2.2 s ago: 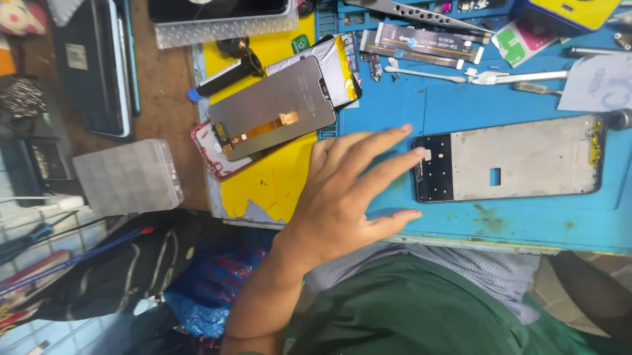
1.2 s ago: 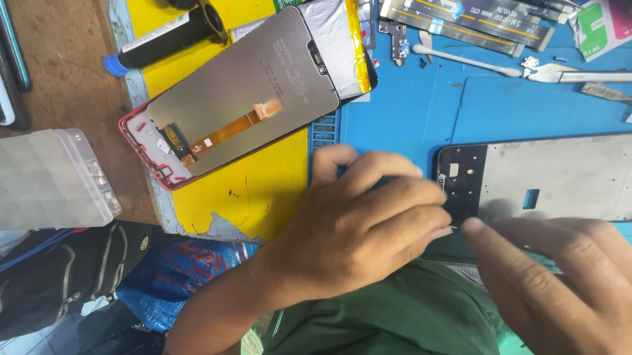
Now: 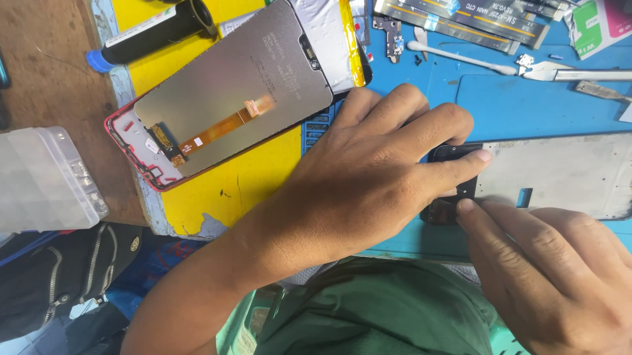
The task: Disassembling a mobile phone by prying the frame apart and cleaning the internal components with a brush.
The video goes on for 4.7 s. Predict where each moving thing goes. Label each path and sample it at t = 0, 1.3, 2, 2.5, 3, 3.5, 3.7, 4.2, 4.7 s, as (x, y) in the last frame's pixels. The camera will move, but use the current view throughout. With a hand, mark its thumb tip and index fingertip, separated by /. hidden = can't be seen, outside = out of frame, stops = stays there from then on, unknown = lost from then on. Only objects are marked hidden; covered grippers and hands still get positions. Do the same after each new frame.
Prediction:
silver precision knife: hidden hidden hidden hidden hidden outside outside (616, 204) (614, 207)
left hand: (453, 160)/(475, 156) (455, 155)/(467, 156) (451, 152)/(466, 155) (446, 154)/(472, 154) (453, 150)/(474, 155) (443, 155)/(475, 156) (439, 153)/(474, 156) (444, 225)/(401, 260) (435, 286)/(402, 272)
right hand: (473, 222)/(467, 208) (475, 245)/(459, 223) (492, 245)/(457, 215) (494, 246)/(458, 211) (472, 232)/(461, 214) (474, 232)/(464, 219) (504, 233)/(488, 207) (543, 213)/(541, 203) (548, 214)/(544, 203)

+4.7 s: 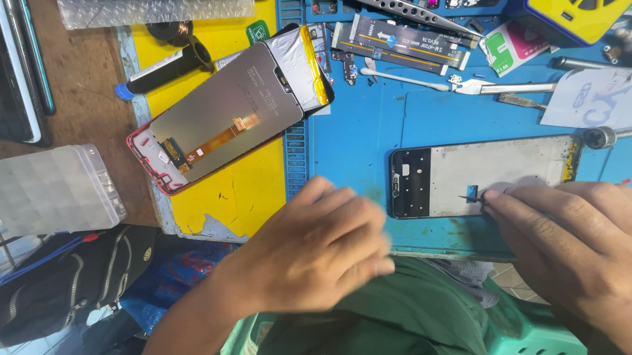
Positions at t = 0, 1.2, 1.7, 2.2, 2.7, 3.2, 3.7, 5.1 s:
black and silver phone frame: (484, 177) (484, 177) (495, 177) (477, 151) (346, 266) (348, 275) (354, 270) (340, 261)
silver precision knife: (545, 193) (549, 195) outside (554, 222) (478, 226) (438, 203) (440, 193) (441, 187)
left hand: (393, 263)/(367, 253) (379, 187)/(375, 219) (477, 195)/(477, 148) (453, 200)/(486, 131) outside/(313, 203) (371, 311)/(330, 224) (375, 307)/(339, 215) (367, 303)/(330, 195)
right hand: (496, 204)/(490, 194) (498, 209)/(490, 193) (563, 229)/(581, 192) (575, 244)/(626, 211) (438, 216)/(427, 209) (382, 205)/(378, 191) (380, 194)/(373, 182) (377, 187)/(373, 178)

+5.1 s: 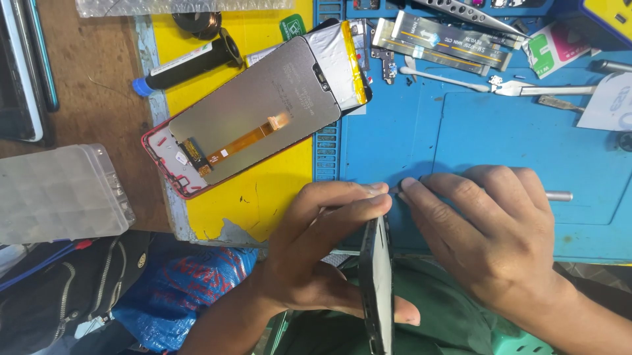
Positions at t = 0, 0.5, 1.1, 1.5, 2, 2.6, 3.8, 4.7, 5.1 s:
black and silver phone frame: (377, 271) (381, 271) (360, 241) (349, 159) (329, 195) (270, 227) (292, 239) (266, 252) (145, 354)
silver precision knife: (484, 193) (486, 192) (482, 188) (482, 182) (506, 209) (451, 211) hidden outside outside
red and white toothbrush: hidden hidden hidden hidden hidden outside (577, 226) outside (510, 297)
left hand: (415, 316)/(379, 203) (416, 316)/(382, 204) (395, 309)/(369, 165) (397, 251)/(357, 115) (372, 280)/(330, 144) (299, 286)/(254, 171) (307, 291)/(295, 196) (277, 324)/(272, 190) outside/(189, 235)
right hand: (413, 194)/(408, 184) (412, 192)/(406, 185) (414, 187)/(407, 181) (415, 185)/(409, 171) (441, 204)/(442, 194) (404, 208)/(412, 197) (552, 218)/(584, 183) (609, 231)/(622, 191) (522, 320)/(498, 287)

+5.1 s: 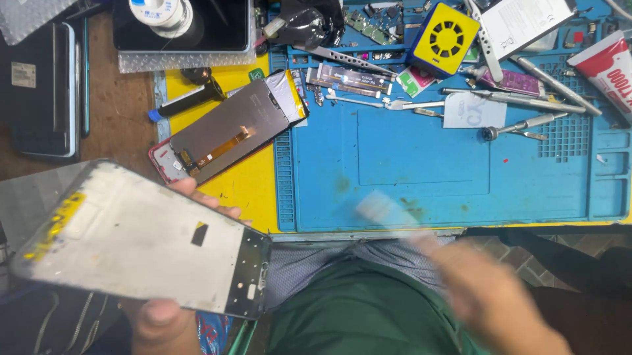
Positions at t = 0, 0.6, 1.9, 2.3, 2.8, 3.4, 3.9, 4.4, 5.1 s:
black and silver phone frame: (153, 242) (164, 226) (109, 262) (129, 247) (148, 233) (194, 206) (353, 191) (353, 174) (335, 178)
silver precision knife: (518, 100) (518, 100) (518, 100) (518, 100) (518, 100) (518, 100) (518, 100) (518, 100) (482, 175)
red and white toothbrush: (420, 240) (391, 273) (409, 167) (446, 179) (327, 347) (385, 260) (521, 148) (501, 118) (512, 131)
left hand: (176, 290)/(185, 178) (169, 287)/(193, 171) (117, 328)/(134, 198) (141, 313)/(147, 187) (159, 296)/(151, 179) (204, 265)/(202, 140) (358, 205)/(325, 102) (361, 181)/(335, 105) (334, 175)/(315, 111)
right hand: (449, 278)/(421, 246) (407, 311)/(382, 281) (433, 204)/(413, 165) (454, 219)/(449, 179) outside/(323, 338) (407, 303)/(392, 267) (542, 175)/(543, 152) (524, 111)/(519, 100) (488, 200)/(444, 163)

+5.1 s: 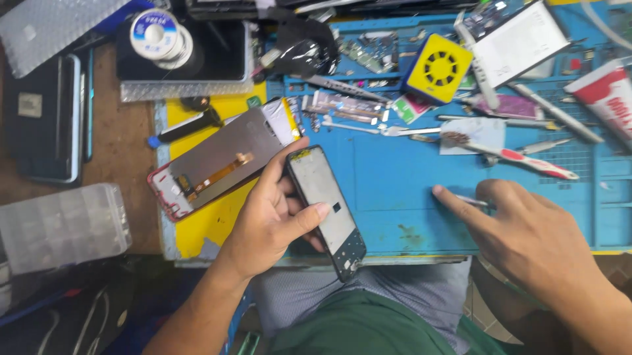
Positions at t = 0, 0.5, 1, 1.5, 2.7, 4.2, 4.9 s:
black and silver phone frame: (327, 210) (324, 204) (324, 195) (329, 191) (332, 189) (316, 190) (310, 192)
silver precision knife: (479, 203) (489, 214) (473, 224) (419, 229) (418, 220) (402, 203) (391, 200)
left hand: (324, 208)/(307, 141) (327, 204)/(302, 140) (322, 196)/(299, 140) (339, 201)/(306, 131) (339, 197)/(310, 135) (317, 190)/(299, 138) (317, 200)/(302, 141)
right hand: (486, 228)/(440, 191) (490, 217)/(459, 192) (470, 236)/(434, 215) (392, 243)/(378, 229) (375, 224)/(370, 218) (359, 207)/(353, 205) (349, 204)/(345, 201)

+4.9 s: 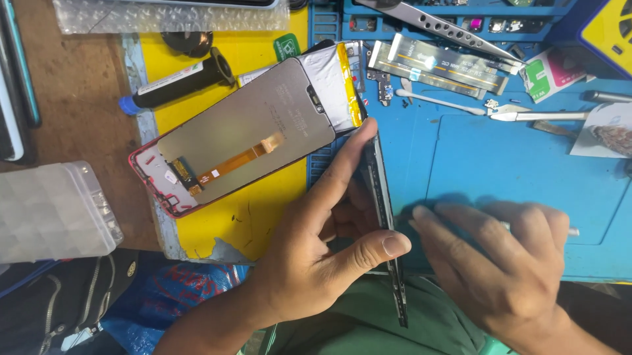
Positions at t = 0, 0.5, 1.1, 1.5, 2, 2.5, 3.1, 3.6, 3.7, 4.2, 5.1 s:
black and silver phone frame: (385, 222) (384, 218) (384, 217) (385, 257) (389, 261) (390, 257) (389, 256) (390, 255) (390, 258) (393, 261) (386, 215)
silver precision knife: (494, 226) (497, 221) (496, 198) (495, 228) (484, 208) (490, 228) (481, 223) (486, 236) (488, 234) (486, 238) (539, 267)
left hand: (402, 243)/(370, 127) (400, 246)/(369, 130) (400, 245)/(370, 132) (395, 276)/(379, 171) (402, 289)/(375, 179) (400, 285)/(373, 180) (398, 286)/(373, 180) (401, 281)/(374, 180) (401, 282)/(374, 181) (401, 283)/(375, 182) (350, 237)/(313, 157)
right hand: (421, 218)/(418, 215) (419, 219)/(416, 209) (422, 191)/(416, 188) (423, 221)/(419, 214) (422, 193)/(418, 181) (424, 217)/(419, 205) (424, 205)/(422, 196) (430, 221)/(423, 215) (427, 217)/(422, 212) (430, 218)/(427, 207) (499, 246)/(516, 224)

